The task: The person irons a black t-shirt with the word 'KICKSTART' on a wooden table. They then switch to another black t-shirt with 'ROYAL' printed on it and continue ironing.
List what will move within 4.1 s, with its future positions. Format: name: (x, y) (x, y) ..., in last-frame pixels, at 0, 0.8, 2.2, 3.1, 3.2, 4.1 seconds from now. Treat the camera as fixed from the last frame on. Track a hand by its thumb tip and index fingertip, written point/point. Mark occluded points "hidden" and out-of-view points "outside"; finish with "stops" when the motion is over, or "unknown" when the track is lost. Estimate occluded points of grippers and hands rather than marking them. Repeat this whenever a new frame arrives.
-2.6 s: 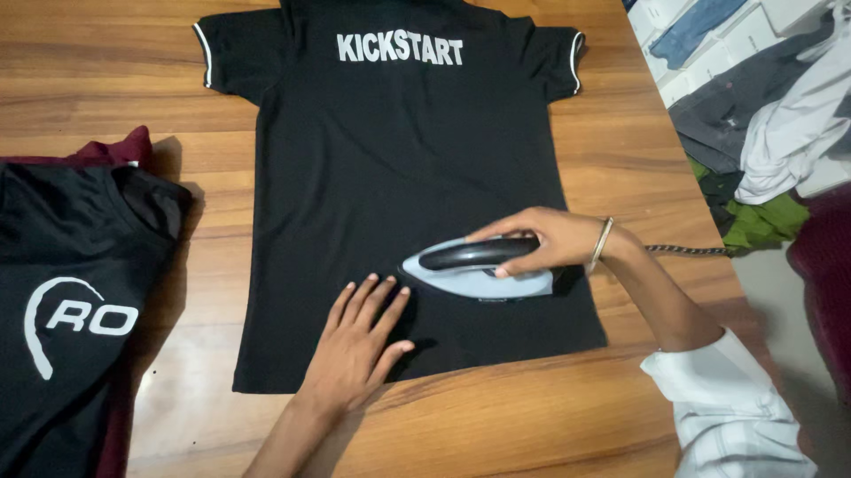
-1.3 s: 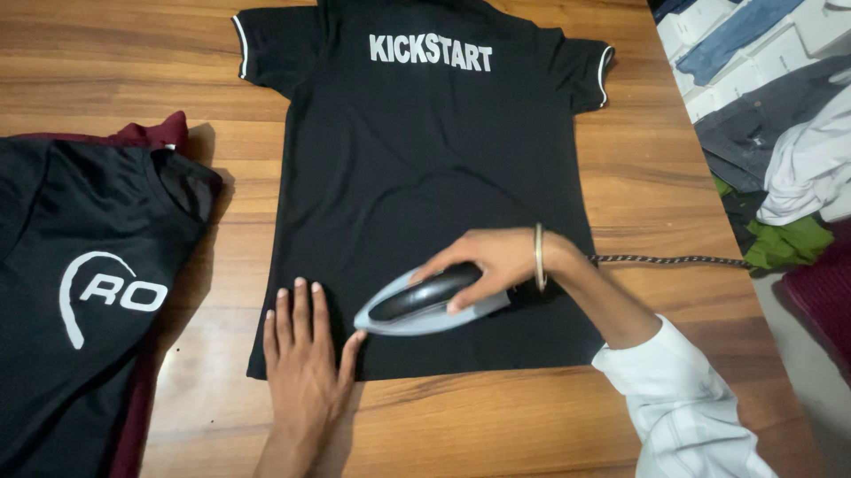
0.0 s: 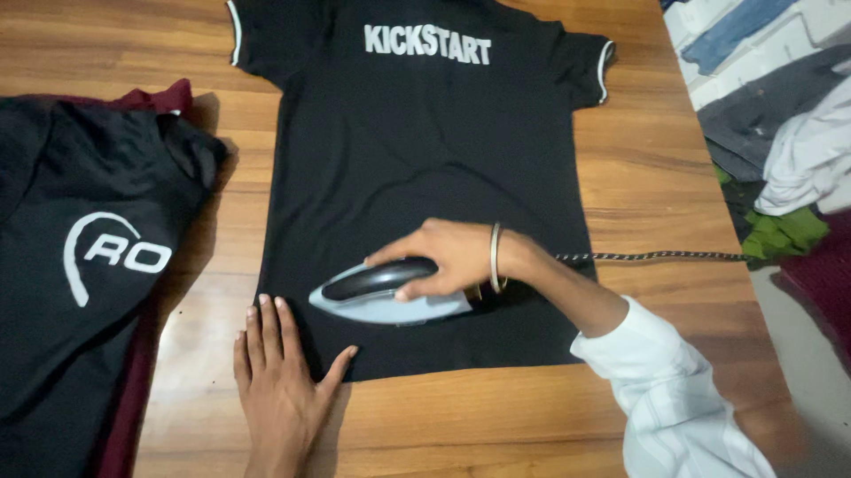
light blue and black clothes iron: (392, 292) (350, 285) (566, 354) (465, 237) (453, 247) (403, 193)
left hand: (350, 348)/(276, 304) (359, 358)/(267, 310) (313, 375)/(273, 323) (478, 459)/(486, 400) (473, 417)/(481, 368) (416, 332)/(412, 275)
right hand: (404, 300)/(373, 263) (352, 292)/(321, 251) (609, 387)/(559, 344) (477, 246)/(455, 208) (463, 259)/(430, 222) (375, 176)/(398, 155)

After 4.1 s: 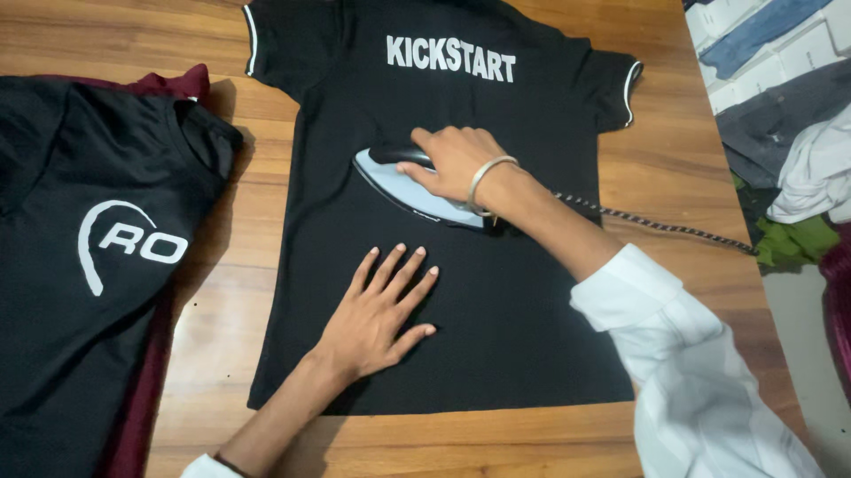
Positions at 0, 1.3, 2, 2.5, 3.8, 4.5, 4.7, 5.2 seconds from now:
light blue and black clothes iron: (425, 186) (373, 204) (453, 290) (569, 358) (556, 318) (560, 316) (568, 324) (553, 249)
left hand: (438, 326)/(434, 269) (310, 253)/(282, 217) (315, 250)/(283, 213) (319, 249)/(280, 216) (494, 385)/(503, 330) (504, 401)/(514, 345) (507, 412)/(520, 356) (504, 427)/(522, 370)
right hand: (400, 168)/(422, 148) (349, 206)/(368, 180) (452, 307)/(440, 275) (565, 390)/(546, 337) (546, 132)/(554, 93) (565, 299)/(562, 298) (590, 314)/(568, 313) (569, 235)/(549, 230)

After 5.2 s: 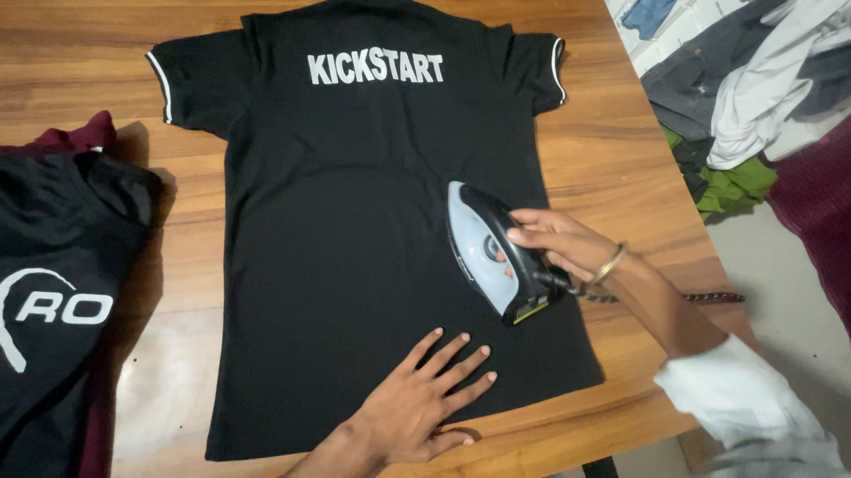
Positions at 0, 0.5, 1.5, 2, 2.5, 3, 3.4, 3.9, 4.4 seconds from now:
light blue and black clothes iron: (500, 252) (525, 216) (508, 267) (460, 222) (428, 181) (433, 213) (432, 185) (503, 239) (510, 291)
left hand: (477, 442)/(490, 377) (477, 442)/(487, 373) (449, 343)/(444, 278) (416, 302)/(397, 238) (378, 208)/(356, 163) (361, 210)/(341, 166) stops
right hand: (512, 237)/(495, 232) (545, 189)/(528, 189) (534, 250)/(510, 239) (473, 201)/(460, 196) (436, 155)/(427, 154) (440, 195)/(429, 189) (437, 162)/(428, 160) (527, 226)/(513, 212) (545, 289)/(514, 268)

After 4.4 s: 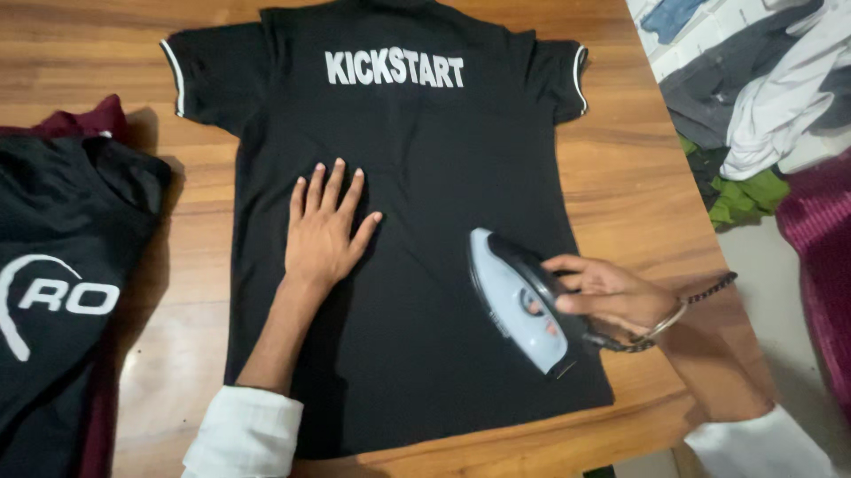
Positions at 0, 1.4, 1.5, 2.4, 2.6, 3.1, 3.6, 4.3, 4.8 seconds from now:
light blue and black clothes iron: (527, 301) (475, 231) (474, 201) (450, 249) (427, 235) (389, 208) (336, 197) (327, 211) (327, 304)
left hand: (377, 213)/(356, 171) (377, 214)/(357, 171) (377, 214)/(357, 171) (413, 365)/(398, 305) (417, 379)/(400, 318) (420, 379)/(402, 318) (266, 190)/(254, 192) (230, 170)/(217, 171) (231, 169)/(215, 169)
right hand: (563, 301)/(530, 277) (493, 212)/(485, 189) (488, 181)/(479, 169) (464, 231)/(443, 206) (435, 217)/(418, 195) (385, 182)/(381, 163) (323, 170)/(322, 152) (309, 186)/(304, 167) (335, 305)/(306, 287)

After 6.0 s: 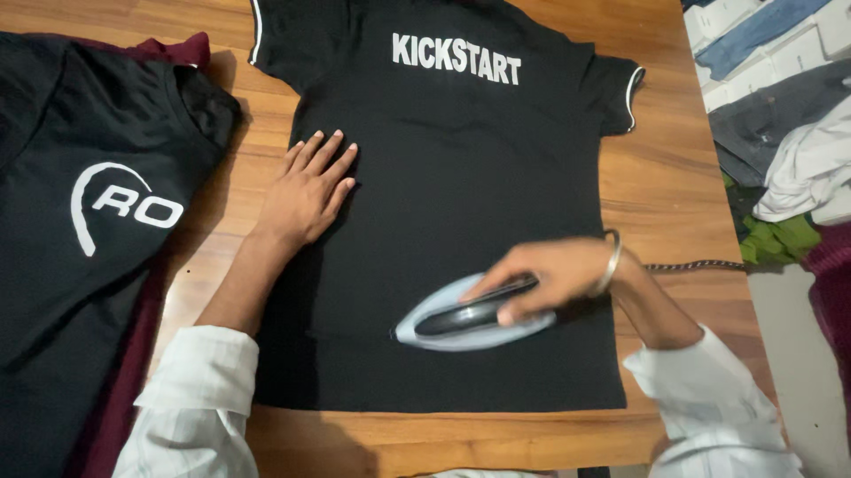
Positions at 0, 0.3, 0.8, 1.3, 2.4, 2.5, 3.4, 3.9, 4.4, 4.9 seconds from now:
light blue and black clothes iron: (476, 315) (478, 341) (380, 251) (352, 355) (596, 412) (612, 415) (602, 299) (561, 252) (540, 194) (528, 180)
left hand: (349, 183)/(352, 147) (336, 198)/(335, 162) (280, 218)/(289, 181) (272, 227)/(292, 191) (269, 215)/(288, 181) (270, 215)/(293, 180) (536, 435)/(567, 399) (538, 449)/(572, 412) (534, 447)/(564, 412) (496, 245)/(497, 196)
right hand: (503, 324)/(466, 307) (504, 352)/(465, 329) (378, 234)/(364, 214) (362, 370)/(329, 340) (622, 417)/(612, 385) (639, 410)/(627, 391) (623, 300)/(620, 268) (569, 236)/(565, 240) (542, 164)/(541, 178) (530, 144)/(528, 159)

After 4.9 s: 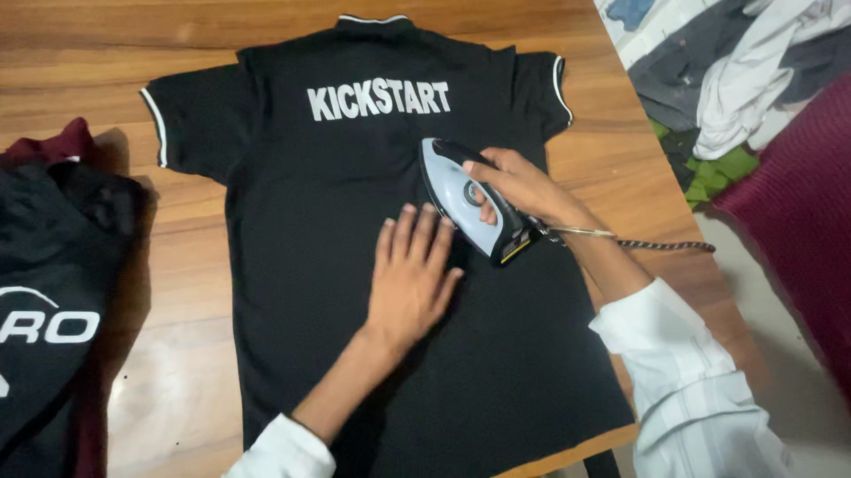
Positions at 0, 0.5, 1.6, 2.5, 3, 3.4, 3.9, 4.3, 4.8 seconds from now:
light blue and black clothes iron: (473, 200) (462, 180) (537, 167) (487, 183) (465, 160) (457, 135) (468, 104) (468, 124) (403, 194)
left hand: (457, 277)/(446, 228) (444, 262)/(426, 222) (435, 223)/(420, 182) (523, 387)/(531, 327) (443, 226)/(421, 182) (442, 229)/(423, 184) (443, 228)/(424, 184) (428, 239)/(421, 202) (351, 213)/(324, 178)
right hand: (466, 166)/(469, 178) (453, 139)/(460, 158) (534, 127)/(538, 145) (475, 144)/(481, 162) (451, 122)/(461, 127) (443, 97)/(454, 98) (452, 58)/(469, 58) (448, 84)/(464, 79) (387, 169)/(392, 148)

